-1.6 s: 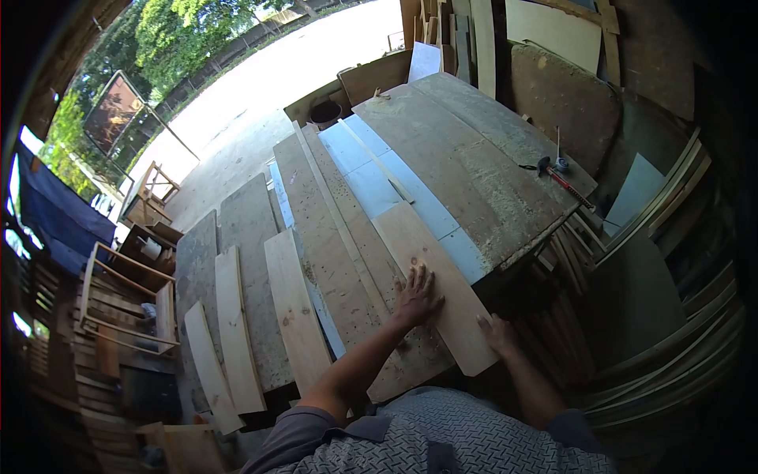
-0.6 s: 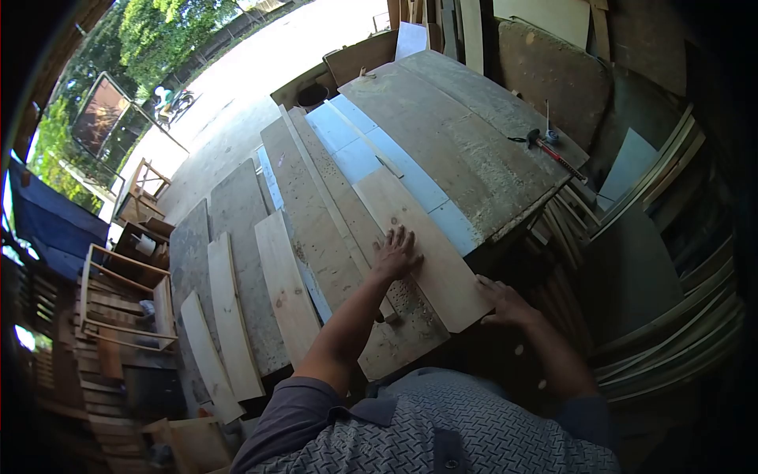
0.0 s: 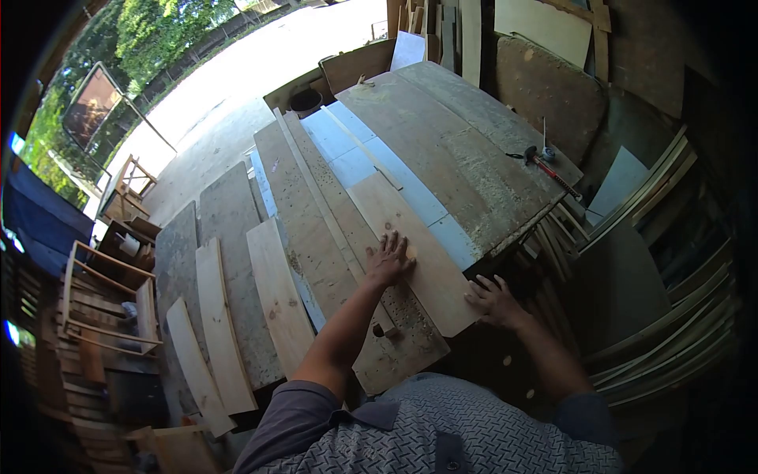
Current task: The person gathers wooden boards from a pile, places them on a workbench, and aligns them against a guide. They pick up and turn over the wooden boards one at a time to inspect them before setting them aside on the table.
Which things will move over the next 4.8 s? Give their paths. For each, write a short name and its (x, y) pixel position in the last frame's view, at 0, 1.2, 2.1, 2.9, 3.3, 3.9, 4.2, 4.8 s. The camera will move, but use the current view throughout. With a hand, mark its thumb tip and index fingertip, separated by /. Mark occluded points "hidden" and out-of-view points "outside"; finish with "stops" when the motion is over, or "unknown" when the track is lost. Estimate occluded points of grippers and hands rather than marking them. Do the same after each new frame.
pale wooden board with a knot: (413, 251) (392, 217) (391, 214) (380, 200) (375, 193) (365, 179) (362, 175) (354, 166)
left hand: (414, 259)/(402, 235) (388, 222)/(377, 203) (400, 225)/(386, 206) (385, 208)/(373, 193) (381, 199)/(367, 185) unknown
right hand: (479, 321)/(467, 296) (450, 281)/(437, 256) (421, 293)/(436, 282) (405, 274)/(414, 267) (398, 264)/(406, 257) (386, 246)/(394, 245) (381, 238)/(390, 239) (370, 223)/(378, 224)

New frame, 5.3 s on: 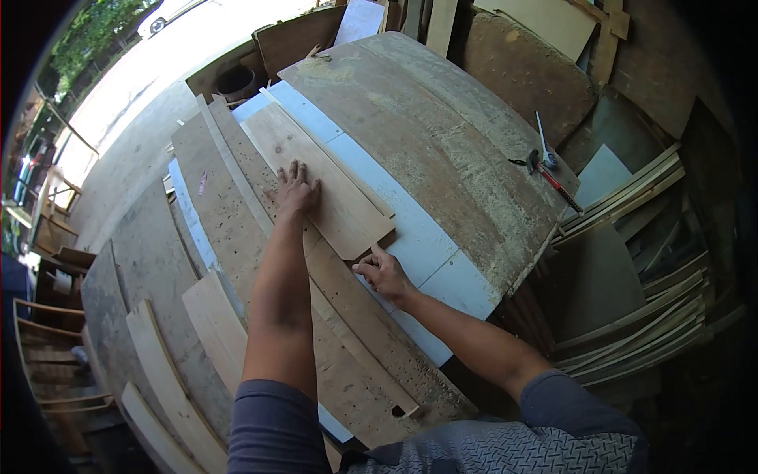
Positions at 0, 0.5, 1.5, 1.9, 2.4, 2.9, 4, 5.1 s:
pale wooden board with a knot: (315, 178) (303, 164) (265, 127) (259, 123) (257, 123) (256, 125) (295, 201) (525, 307)
long narrow wooden spacer strip: (270, 237) (270, 237) (270, 237) (270, 237) (270, 237) (270, 237) (270, 237) (296, 268)
thin pale wood offcut: (353, 178) (353, 178) (353, 178) (353, 178) (310, 122) (361, 124) stops
left hand: (316, 180)/(300, 163) (307, 167)/(290, 152) (288, 178)/(277, 173) (286, 183)/(278, 171) (285, 182)/(276, 167) (289, 184)/(277, 168) (335, 210)/(323, 209) (332, 299)/(314, 298)
right hand: (354, 265)/(363, 264) (338, 250)/(346, 245) (306, 166)/(304, 172) (300, 163)/(297, 168) (312, 148)/(315, 151) (303, 145)/(314, 138) (374, 297)/(395, 262) (548, 357)/(557, 345)

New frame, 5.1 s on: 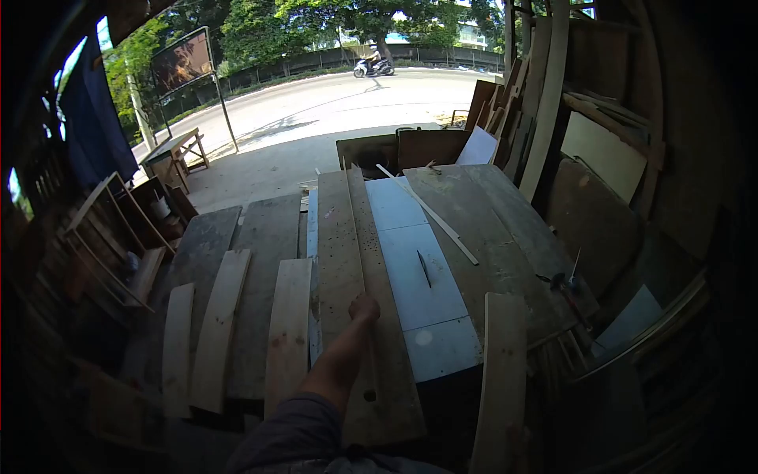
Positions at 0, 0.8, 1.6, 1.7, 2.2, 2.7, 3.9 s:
pale wooden board with a knot: (503, 379) (463, 385) (436, 367) (435, 366) (432, 354) (430, 344) (426, 329)
long narrow wooden spacer strip: (361, 284) (402, 325) (399, 302) stops
left hand: (373, 303)/(363, 300) (419, 368)/(408, 370) (409, 339)/(402, 317) unknown
right hand: (507, 427)/(523, 428) (488, 419)/(490, 422) (458, 397)/(465, 402) (458, 394)/(465, 399) (454, 381)/(465, 384) (448, 371)/(465, 373) (460, 407)/(456, 374)

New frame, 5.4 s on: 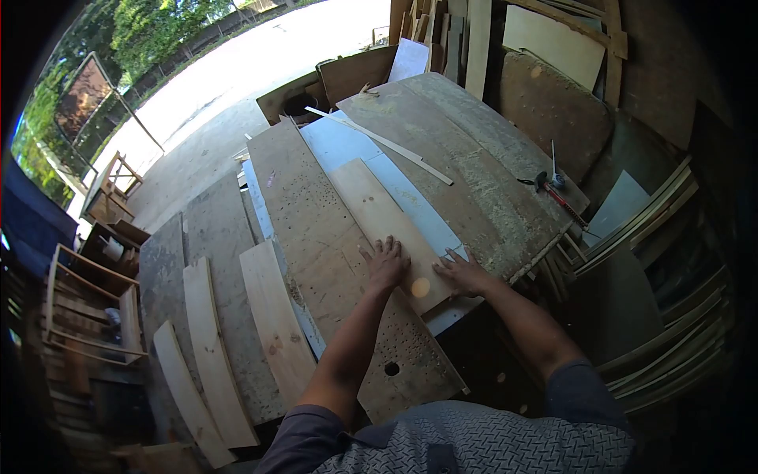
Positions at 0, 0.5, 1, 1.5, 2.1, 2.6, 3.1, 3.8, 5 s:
pale wooden board with a knot: (393, 233) (396, 232) (389, 223) (379, 207) (364, 189) (357, 180) (345, 170) (324, 152) (304, 138)
right hand: (453, 298)/(435, 264) (435, 310)/(443, 296) (418, 304)/(420, 303) (406, 284)/(409, 287) (394, 266)/(397, 270) (384, 252)/(387, 257) (377, 239)/(379, 244) (363, 215)/(360, 218) (344, 176)/(343, 179)

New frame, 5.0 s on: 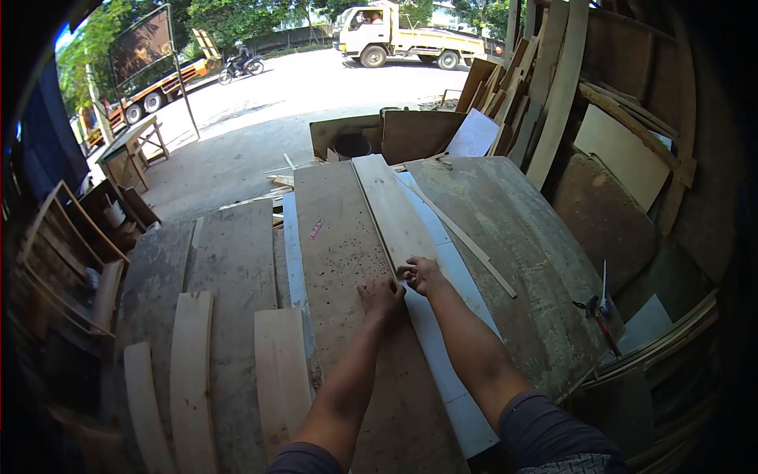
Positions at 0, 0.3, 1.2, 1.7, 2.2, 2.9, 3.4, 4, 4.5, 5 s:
pale wooden board with a knot: (394, 211) (393, 212) (391, 205) (467, 282) outside (210, 473) outside stops
long pale board with a notched end: (191, 379) (191, 379) (191, 379) (191, 379) (202, 394) (189, 400) (177, 382) (172, 380) (166, 378) (176, 382)
left hand: (403, 288)/(393, 289) (402, 288)/(391, 289) (403, 294)/(390, 284) (345, 391)/(332, 371) outside outside unknown
right hand: (409, 260)/(407, 263) (432, 246)/(434, 249) (421, 221)/(422, 225) (532, 384)/(515, 368) outside outside outside outside outside outside

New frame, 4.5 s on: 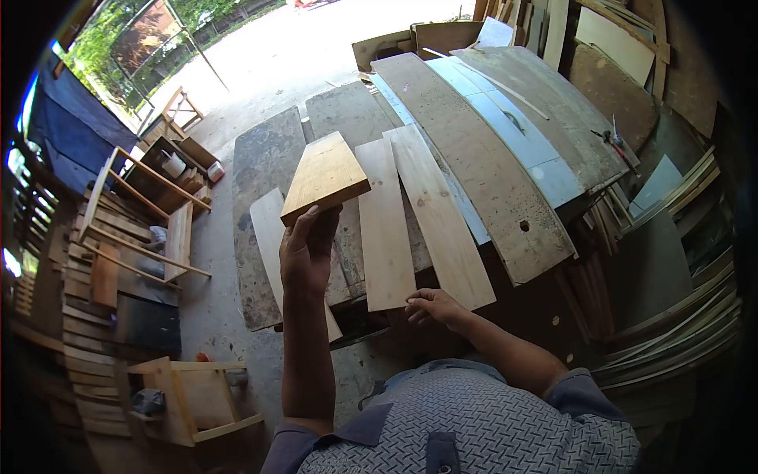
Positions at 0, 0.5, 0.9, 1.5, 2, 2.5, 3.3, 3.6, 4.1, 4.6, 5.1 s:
long pale board with a notched end: (323, 175) (342, 164) (344, 161) (345, 162) (379, 220) (461, 200) (573, 210) (556, 223) (538, 228) (537, 223) (527, 215)
long narrow wooden spacer strip: (506, 149) (506, 149) (506, 149) (506, 149) (506, 149) (506, 149) (520, 136) (505, 129) (496, 141) stops
left hand: (312, 211)/(313, 195) (311, 210)/(311, 197) (306, 207)/(305, 195) (292, 211)/(310, 200) (407, 300)/(401, 290) (527, 276)/(516, 268) (539, 169)/(535, 173) (520, 157)/(515, 163) (557, 187)/(544, 169) unknown

